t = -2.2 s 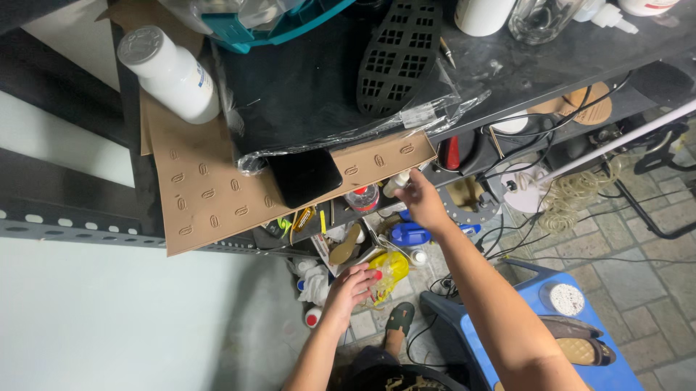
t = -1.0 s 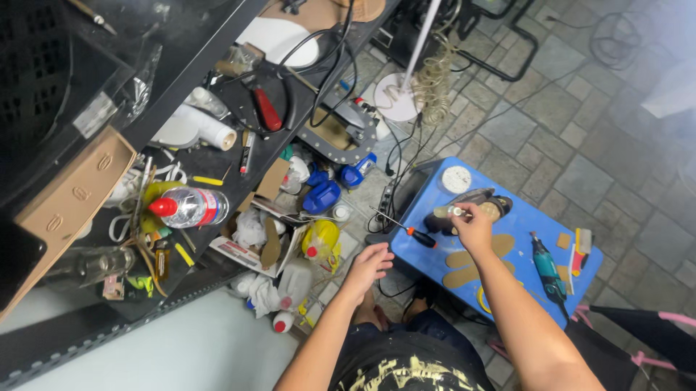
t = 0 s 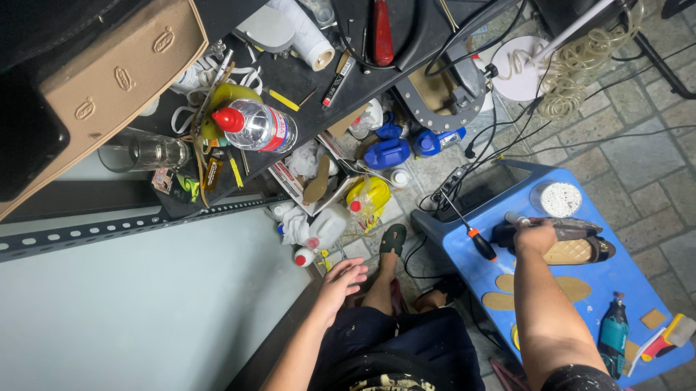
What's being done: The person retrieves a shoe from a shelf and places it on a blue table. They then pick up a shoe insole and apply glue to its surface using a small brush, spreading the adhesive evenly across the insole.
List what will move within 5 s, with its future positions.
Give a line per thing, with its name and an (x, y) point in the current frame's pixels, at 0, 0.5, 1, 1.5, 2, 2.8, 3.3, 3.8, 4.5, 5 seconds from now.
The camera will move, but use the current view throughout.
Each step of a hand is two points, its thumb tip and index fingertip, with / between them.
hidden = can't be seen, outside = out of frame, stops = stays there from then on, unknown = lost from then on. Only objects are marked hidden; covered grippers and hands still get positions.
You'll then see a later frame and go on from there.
small clear glue bottle with white nozzle: (517, 219) hidden hidden hidden hidden hidden hidden (528, 283) stops
small clear glue bottle with white nozzle: (320, 10) (320, 10) (324, 32) (329, 60) (335, 99) (520, 270) (571, 236) (546, 219) (542, 200) (548, 284)
left hand: (355, 267)/(362, 261) (350, 266)/(358, 260) (342, 261)/(351, 253) (326, 232)/(343, 217) (321, 233)/(333, 212) (487, 282)/(490, 258) (424, 279)/(428, 266) (355, 291)/(358, 284) stops
right hand: (519, 215)/(529, 219) (517, 213)/(555, 203) (330, 24)/outside (308, 10)/outside (352, 105)/(357, 81) (550, 283)/(552, 258) (576, 240)/(583, 235) (547, 216)/(558, 213) (542, 198)/(553, 198) (542, 197)/(567, 186)

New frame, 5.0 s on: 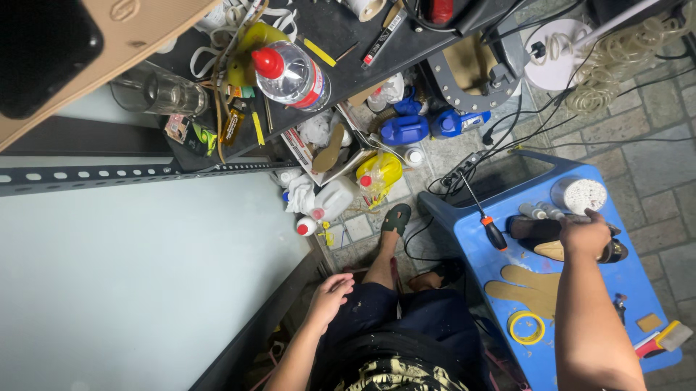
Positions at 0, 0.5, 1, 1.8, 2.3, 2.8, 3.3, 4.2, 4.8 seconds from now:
left hand: (348, 282)/(351, 276) (341, 284)/(346, 279) (332, 285)/(337, 285) (388, 244)/(391, 245) (400, 130)/(380, 105) (364, 90)/(367, 77) (347, 130)/(350, 103) outside outside
right hand: (560, 212)/(589, 205) (508, 255)/(525, 239) (412, 303)/(420, 278) (468, 377)/(480, 357) (473, 377)/(481, 359) (466, 388)/(474, 371) outside/(475, 388) outside outside

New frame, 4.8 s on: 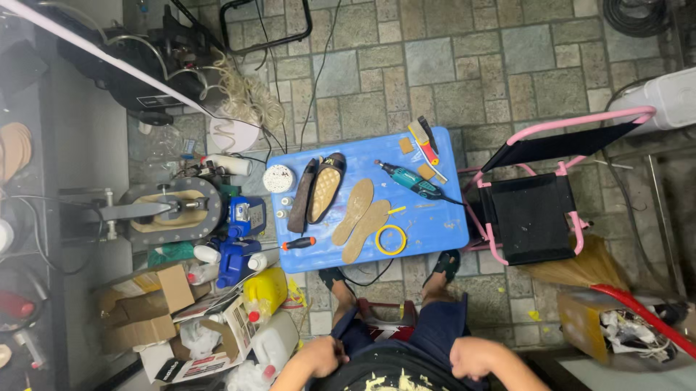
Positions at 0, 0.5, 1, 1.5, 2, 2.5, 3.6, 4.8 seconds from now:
white toothbrush: (428, 162) (428, 162) (421, 172) (448, 184) (444, 179) (467, 169) (404, 219) (389, 226)
yellow tape roll: (390, 240) (390, 240) (390, 240) (390, 240) (390, 240) (390, 240) (390, 240) (405, 262)
dark red plastic stool: (386, 315) (372, 319) (380, 317) (386, 315) (376, 341) (376, 341) hidden hidden
left hand: (346, 359)/(341, 355) (383, 342)/(379, 322) (380, 318)/(378, 305) (389, 313)/(386, 304) (350, 280)/(349, 268) (368, 317)/(368, 301) (358, 298)/(354, 279) (362, 266)/(363, 262)
right hand: (457, 375)/(466, 375) (455, 258)/(455, 260) (430, 212)/(431, 198) (461, 216)/(461, 211) (452, 211)/(456, 207) (470, 200)/(475, 203) (415, 239)/(419, 236) (415, 265)/(416, 258)

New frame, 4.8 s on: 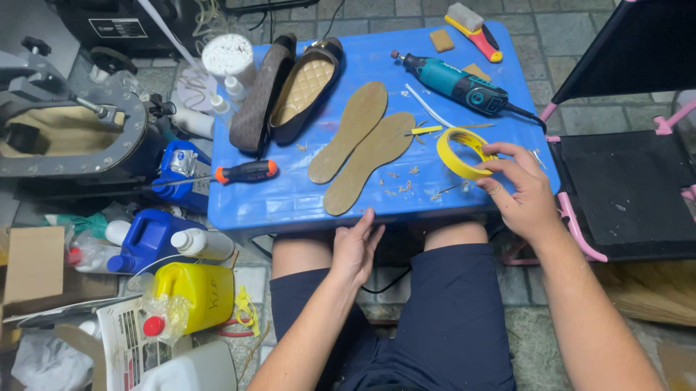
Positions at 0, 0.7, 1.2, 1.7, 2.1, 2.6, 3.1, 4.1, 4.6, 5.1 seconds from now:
yellow tape roll: (465, 153) (403, 87) (388, 83) stops
black tapered flat tool: (490, 38) (490, 38) (490, 38) (490, 38) (490, 38) (490, 38) (490, 28) (473, 118) (447, 131) (432, 136)
small yellow craft knife: (425, 130) (425, 130) (425, 130) (425, 130) (425, 130) (425, 130) (425, 130) (425, 130) (425, 130) (417, 153)
left hand: (369, 211)/(369, 211) (368, 223)/(370, 219) (396, 251)/(394, 243) (360, 182)/(354, 152) (353, 180)/(352, 154) (353, 178)/(349, 153) (354, 176)/(349, 154) (469, 251)/(447, 196) (395, 172)/(407, 147) (394, 192)/(405, 173)
right hand: (479, 181)/(482, 167) (421, 120)/(421, 104) (439, 134)/(434, 119) (457, 140)/(451, 127) (420, 150)/(416, 135) (493, 32)/(489, 21) (491, 26)/(491, 22) (476, 100)/(461, 104) (451, 139)/(448, 114) (443, 158)/(443, 134)

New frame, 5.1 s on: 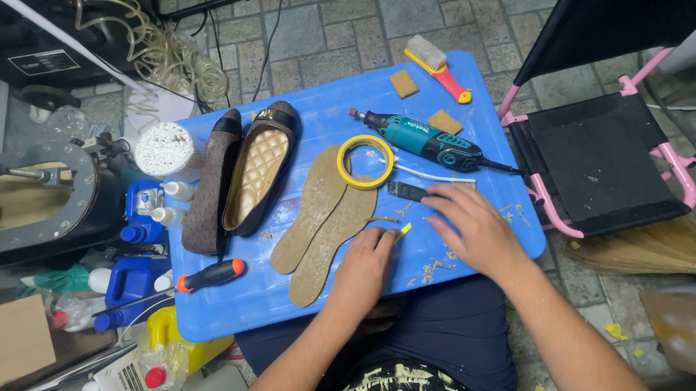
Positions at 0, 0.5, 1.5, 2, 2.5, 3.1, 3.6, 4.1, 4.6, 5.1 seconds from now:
white toothbrush: (430, 176) (430, 176) (430, 176) (430, 176) (430, 176) (430, 176) (430, 176) (415, 168) (437, 178) (465, 218)
yellow tape roll: (364, 162) (364, 162) (364, 162) (364, 162) (364, 162) (364, 162) (364, 162) (364, 162) (341, 135) (317, 103)
black tapered flat tool: (415, 193) (419, 195) (390, 191) (393, 205) (395, 204) (384, 210) (394, 222) (406, 226) stops
small yellow craft knife: (403, 230) (392, 227) (371, 208) (379, 226) (383, 225) (371, 237) (385, 246) (375, 244) stops
left hand: (386, 256)/(394, 235) (382, 235)/(373, 229) (380, 213)/(362, 201) (384, 227)/(367, 214) (387, 226)/(371, 212) (381, 235)/(362, 222) (388, 248)/(372, 231) (373, 216)/(361, 193) (350, 164)/(335, 152) (328, 123)/(311, 109)
right hand: (430, 223)/(427, 200) (450, 292)/(472, 249) (381, 257)/(387, 214) (479, 242)/(507, 209) (460, 246)/(494, 211) (405, 253)/(411, 212) (488, 239)/(511, 211) (431, 184)/(435, 167) (456, 194)/(458, 183) (462, 217)/(456, 206)

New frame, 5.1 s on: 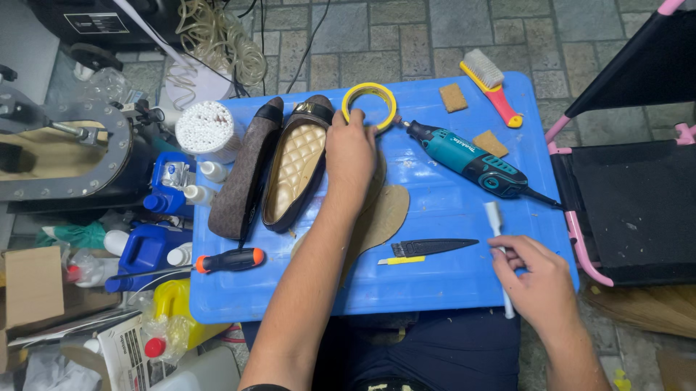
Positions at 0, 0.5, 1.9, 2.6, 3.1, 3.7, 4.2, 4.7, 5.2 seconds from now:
white toothbrush: (500, 255) (484, 215) (490, 231) stops
black tapered flat tool: (433, 247) (454, 222) (465, 231) stops
small yellow craft knife: (403, 261) (403, 261) (403, 261) (403, 261) (403, 261) (403, 261) (403, 261) (416, 259) (454, 248)
tan insole with glossy patch: (375, 179) (354, 205) (340, 254) (324, 240) (308, 283) (308, 283) (308, 283) (326, 251) (301, 236)
tan insole: (377, 223) (377, 223) (386, 246) (388, 242) (412, 287) (429, 275) (321, 309) (322, 284) (297, 283)
left hand: (374, 129)/(360, 112) (371, 225)/(348, 176) (353, 289)/(314, 233) (345, 255)/(333, 226) (399, 308)/(390, 253) (455, 389)/(460, 322) (321, 246)/(314, 241) (350, 284)/(300, 248) (312, 259)/(299, 235)
right hand: (497, 253)/(493, 240) (461, 240)/(472, 222) (408, 186)/(411, 179) (431, 195)/(429, 194) (437, 255)/(417, 228) (483, 243)/(419, 212) (389, 307)/(380, 278) (427, 267)/(423, 253) (366, 264)/(374, 209)

